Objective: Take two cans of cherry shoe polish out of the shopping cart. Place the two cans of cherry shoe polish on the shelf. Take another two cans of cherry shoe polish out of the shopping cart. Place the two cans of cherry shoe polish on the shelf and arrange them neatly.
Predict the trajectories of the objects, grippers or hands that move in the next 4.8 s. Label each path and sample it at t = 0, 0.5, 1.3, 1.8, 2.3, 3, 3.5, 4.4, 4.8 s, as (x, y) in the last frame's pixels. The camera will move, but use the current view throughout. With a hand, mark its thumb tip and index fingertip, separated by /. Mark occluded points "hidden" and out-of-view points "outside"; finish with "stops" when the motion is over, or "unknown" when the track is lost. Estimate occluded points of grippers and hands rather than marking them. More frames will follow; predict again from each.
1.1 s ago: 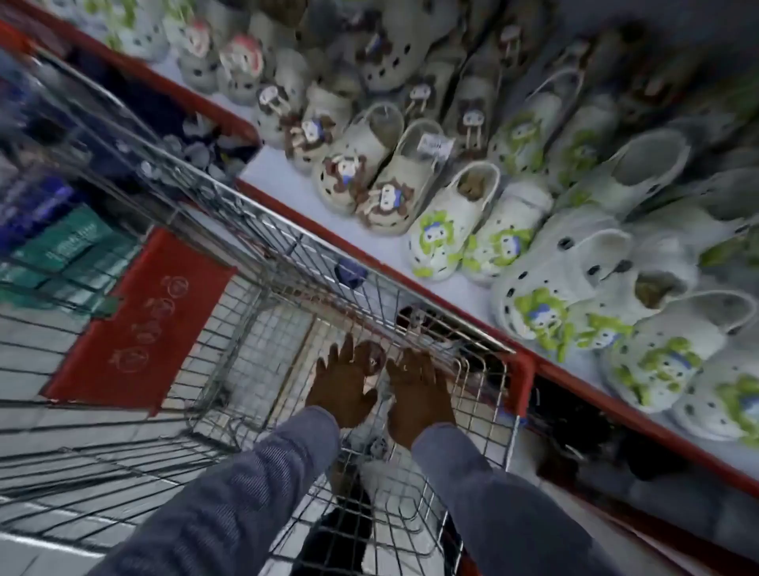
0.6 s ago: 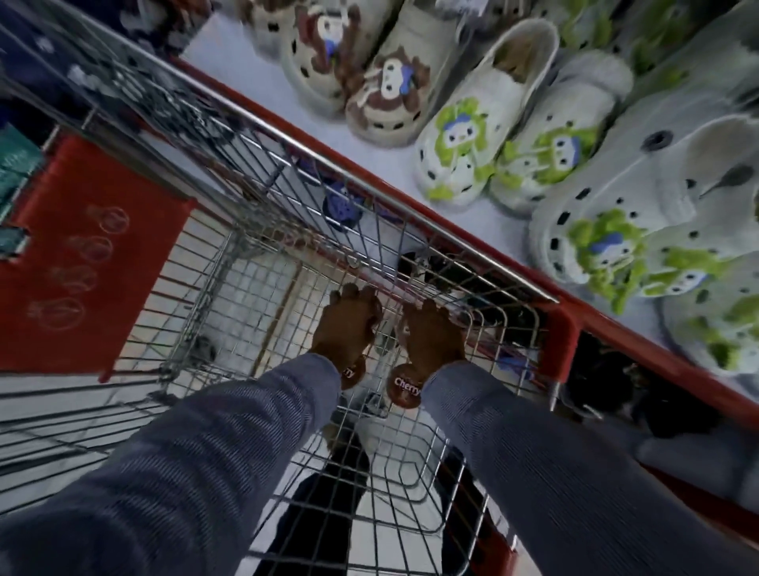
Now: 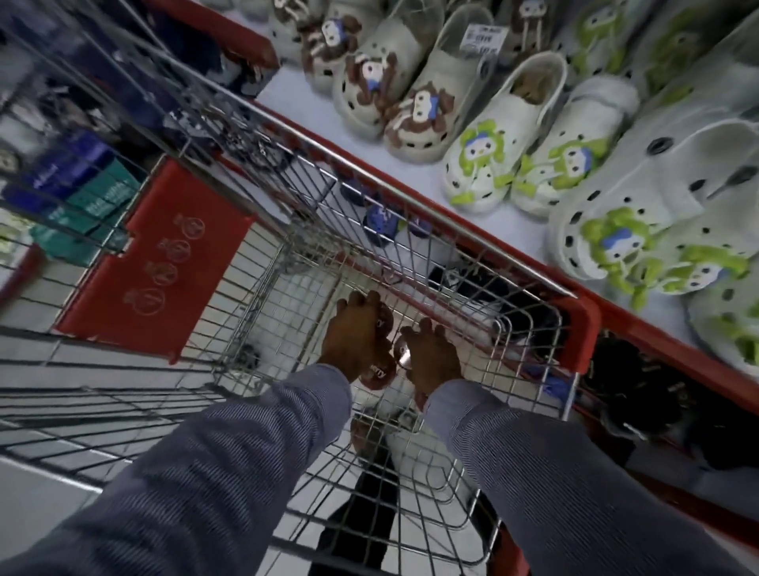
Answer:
round Cherry shoe polish tin: (378, 321) (347, 250) hidden hidden hidden hidden hidden hidden hidden
round Cherry shoe polish tin: (408, 352) (473, 252) hidden hidden hidden hidden hidden hidden hidden
round Cherry shoe polish tin: (377, 371) (377, 371) (377, 371) (377, 371) (377, 371) (377, 361) (379, 349) hidden hidden
round Cherry shoe polish tin: (425, 399) (425, 399) (425, 399) (425, 399) (425, 399) (429, 375) (432, 354) hidden hidden
left hand: (383, 346)/(376, 304) (377, 298)/(352, 279) unknown
right hand: (409, 362)/(408, 335) (438, 306)/(473, 245) unknown

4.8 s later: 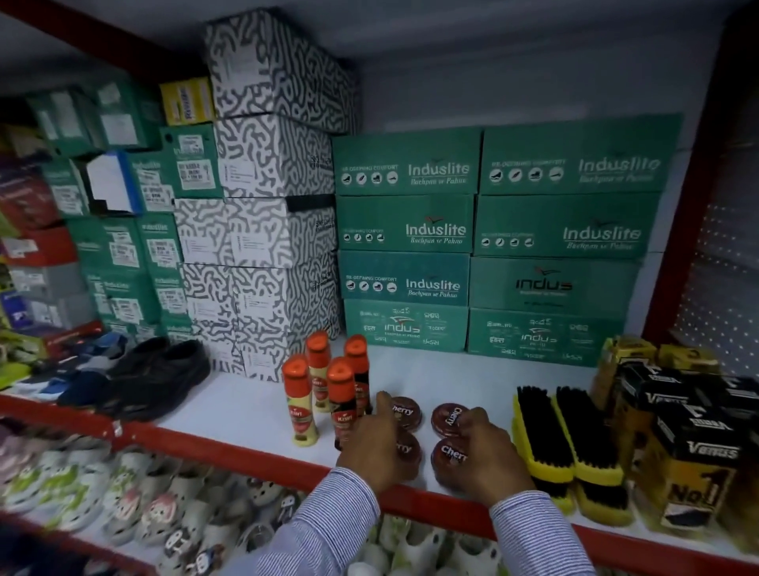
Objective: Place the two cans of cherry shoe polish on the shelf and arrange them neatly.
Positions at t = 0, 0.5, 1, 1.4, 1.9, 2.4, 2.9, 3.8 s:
left hand: (418, 462)/(392, 412) (414, 410)/(404, 405) (417, 414)/(401, 405) (421, 409)/(407, 406) (418, 413)/(420, 409) (416, 457)/(418, 445) (413, 457)/(413, 442) (415, 442)/(430, 411)
right hand: (430, 467)/(457, 426) (435, 414)/(453, 404) (444, 410)/(443, 412) (438, 413)/(442, 416) (447, 418)/(444, 408) (439, 469)/(433, 455) (443, 464)/(433, 448) (469, 436)/(465, 403)

